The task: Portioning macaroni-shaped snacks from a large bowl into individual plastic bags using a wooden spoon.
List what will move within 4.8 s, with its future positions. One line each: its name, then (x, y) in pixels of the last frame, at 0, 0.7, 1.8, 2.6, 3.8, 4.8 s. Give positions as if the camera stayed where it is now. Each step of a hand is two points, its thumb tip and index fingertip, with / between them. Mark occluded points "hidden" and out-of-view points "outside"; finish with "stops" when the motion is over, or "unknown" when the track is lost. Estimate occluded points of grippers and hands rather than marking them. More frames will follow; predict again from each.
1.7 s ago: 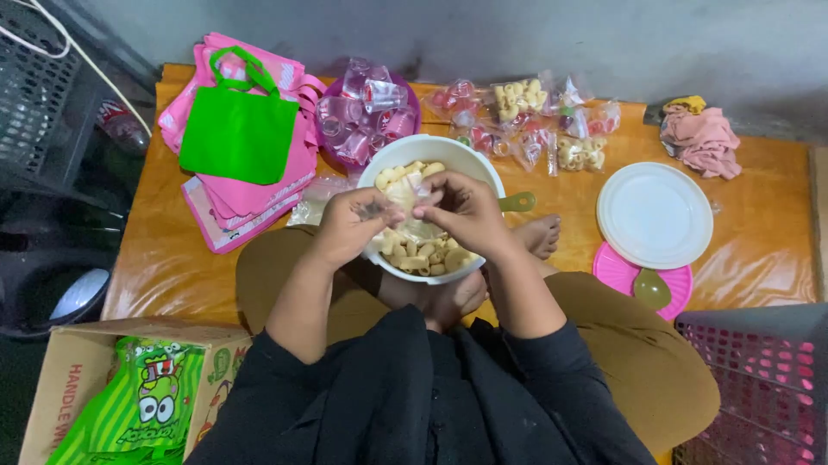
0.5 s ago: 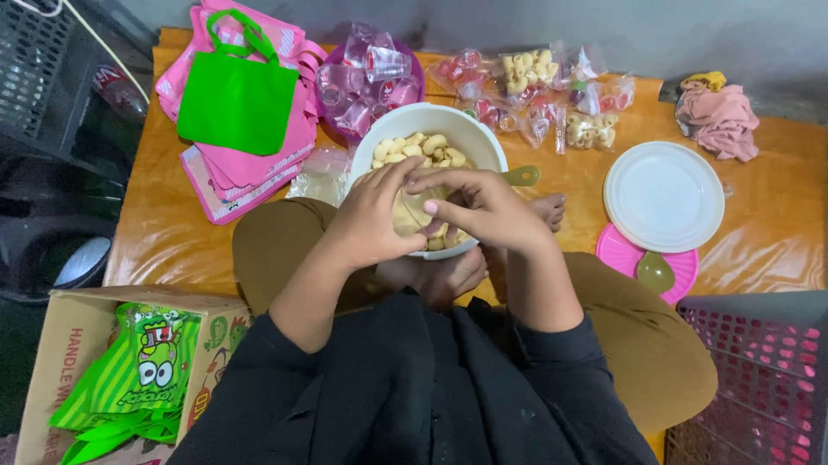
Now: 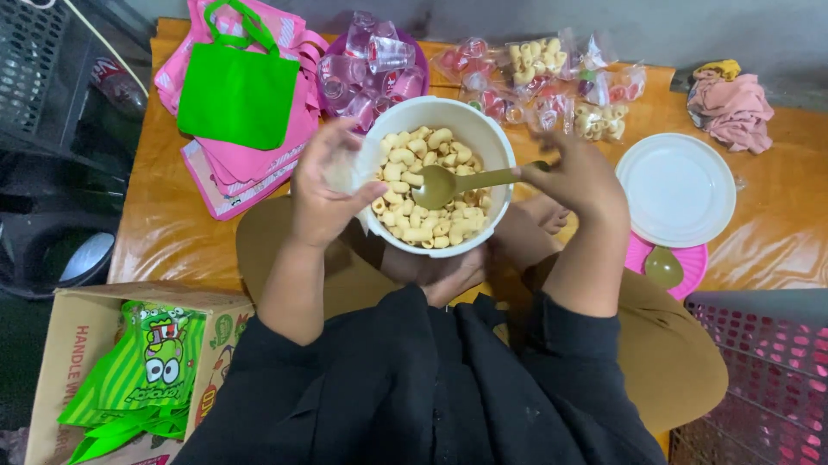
small clear plastic bag: (349, 168) (382, 167) stops
long olive-green spoon: (479, 180) (476, 150) (495, 119) (483, 160) (464, 143) (479, 149)
left hand: (388, 185)/(353, 120) (416, 178)/(376, 127) (412, 173)/(383, 130) (410, 172)/(381, 130) (406, 172)/(384, 136) (409, 174)/(386, 136)
right hand: (516, 175)/(532, 142) (534, 115)/(526, 117) (536, 129)/(528, 119) (532, 111)/(517, 126) (506, 119)/(498, 126) (536, 108)/(517, 119)

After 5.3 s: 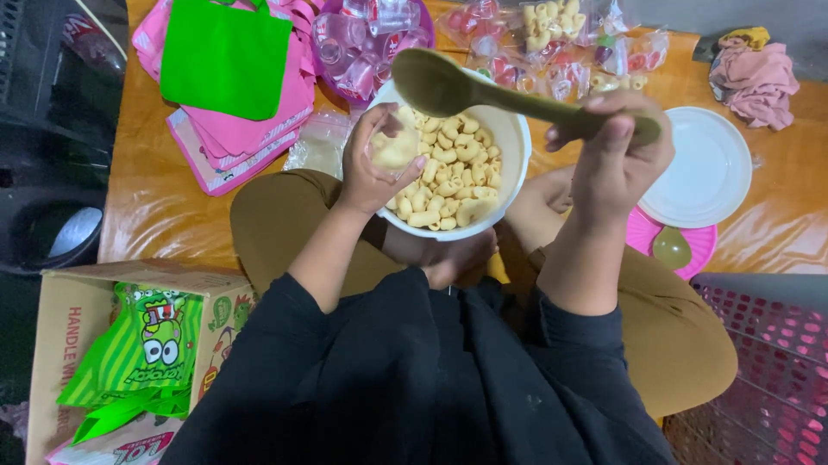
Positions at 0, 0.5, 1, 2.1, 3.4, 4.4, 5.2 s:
long olive-green spoon: (517, 103) (482, 130) (486, 127) (502, 139) (506, 116) (519, 111) (494, 124)
left hand: (425, 159)/(394, 106) (408, 144)/(385, 108) (412, 153)/(383, 104) (412, 154)/(387, 108) (420, 158)/(394, 111) (426, 165)/(393, 110) (416, 160)/(384, 111)
right hand: (634, 124)/(595, 104) (521, 87)/(512, 106) (546, 79)/(529, 100) (552, 86)/(538, 105) (531, 96)/(522, 106) (620, 124)/(590, 115) (542, 90)/(534, 102)

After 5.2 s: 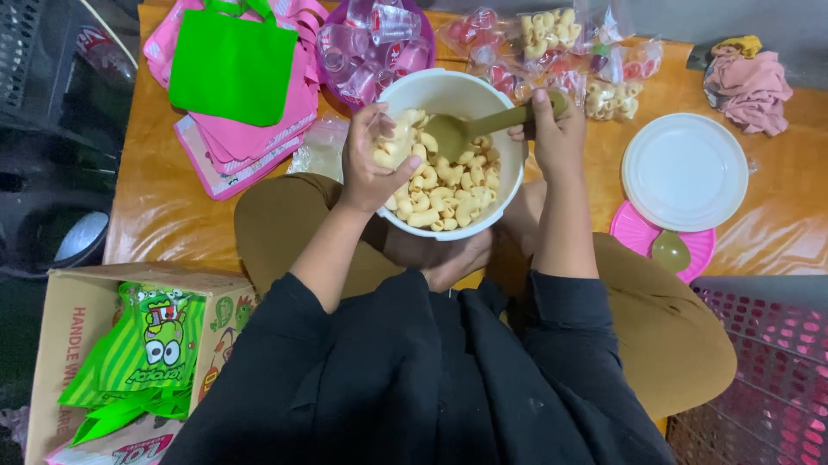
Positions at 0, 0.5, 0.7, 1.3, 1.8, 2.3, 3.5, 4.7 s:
long olive-green spoon: (492, 124) (510, 129) (524, 129) (513, 107) (484, 138) (486, 141) (491, 121) (528, 101)
left hand: (415, 157)/(384, 109) (409, 161)/(371, 106) (408, 160)/(373, 107) (425, 165)/(387, 110) (395, 137)/(379, 112) (401, 150)/(372, 108) (418, 146)/(385, 107) (432, 161)/(396, 109)
right hand: (538, 90)/(530, 103) (568, 83)/(555, 100) (592, 83)/(573, 100) (607, 113)/(579, 109) (522, 101)/(516, 116) (541, 93)/(525, 113) (522, 107)/(517, 109) (631, 98)/(608, 95)

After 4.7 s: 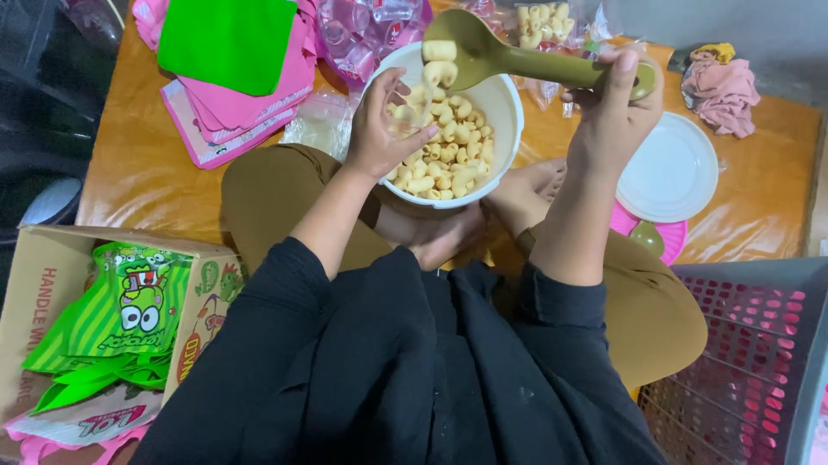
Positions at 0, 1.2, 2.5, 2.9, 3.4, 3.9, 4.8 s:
long olive-green spoon: (533, 65) (506, 112) (520, 89) (535, 66) (510, 93) (507, 101) (516, 67)
left hand: (433, 127)/(400, 72) (427, 120)/(395, 72) (420, 118)/(392, 74) (424, 121)/(396, 73) (392, 91)/(402, 83) (401, 108)/(375, 64) (423, 123)/(387, 67)
right hand: (631, 60)/(607, 62) (565, 73)/(549, 91) (593, 70)/(576, 80) (622, 57)/(598, 67) (554, 70)/(541, 81) (532, 79)/(528, 89) (611, 77)/(584, 79)

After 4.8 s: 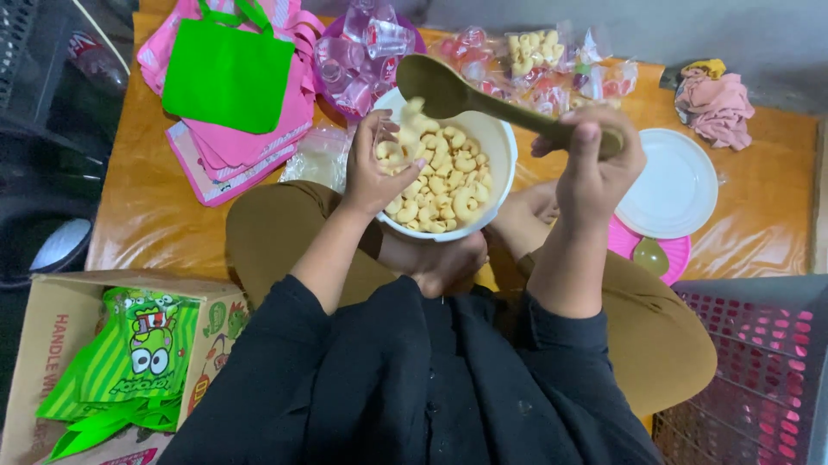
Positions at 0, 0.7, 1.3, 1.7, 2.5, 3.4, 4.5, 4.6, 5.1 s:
small clear plastic bag: (397, 150) (402, 288) (469, 367) (482, 301) (413, 137) (398, 130) (413, 138) (413, 139) (424, 150)
long olive-green spoon: (507, 112) (478, 120) (490, 120) (506, 111) (533, 93) (502, 127) (528, 101) (529, 94) (461, 175)
left hand: (420, 161)/(383, 111) (336, 316)/(510, 229) (424, 362)/(613, 339) (440, 321)/(586, 297) (425, 136)/(418, 119) (408, 138)/(359, 99) (431, 153)/(401, 100) (433, 157)/(403, 102) (438, 177)/(432, 118)
right hand: (600, 122)/(575, 120) (528, 93)/(521, 104) (547, 90)/(540, 103) (571, 84)/(560, 103) (590, 132)/(572, 132) (563, 103)/(545, 117) (615, 129)/(575, 137) (597, 117)/(567, 123) (444, 163)/(446, 125)

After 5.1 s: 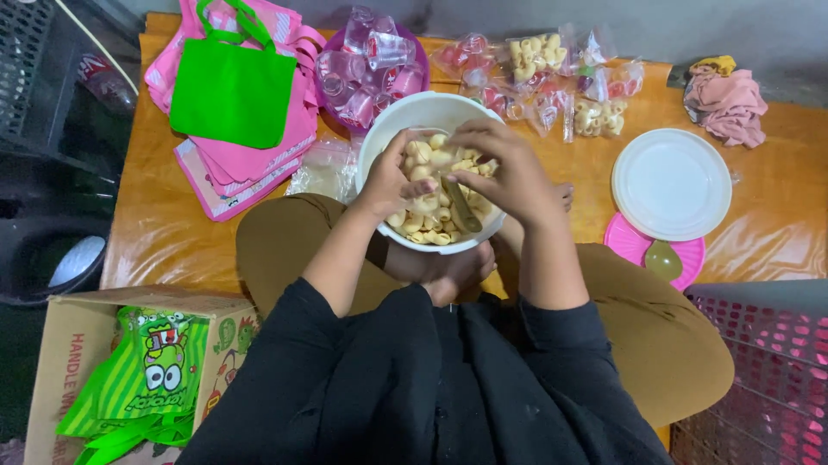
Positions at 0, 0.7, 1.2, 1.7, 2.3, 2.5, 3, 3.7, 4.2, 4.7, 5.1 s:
left hand: (441, 190)/(434, 130) (451, 218)/(436, 148) (462, 201)/(455, 152) (443, 182)/(433, 145) (428, 154)/(425, 144) (435, 158)/(433, 142) (434, 155)/(434, 142) (421, 145)/(424, 140) (426, 150)/(429, 148) (424, 148)/(429, 146) (432, 151)/(435, 151)
right hand: (446, 177)/(447, 139) (466, 147)/(459, 146) (458, 148)/(453, 154) (459, 157)/(463, 143) (451, 155)/(451, 148) (450, 153)/(449, 149) (444, 151)/(447, 152) (449, 149)/(452, 149) (432, 158)/(437, 152) (436, 154)/(436, 154) (439, 155)/(441, 155)

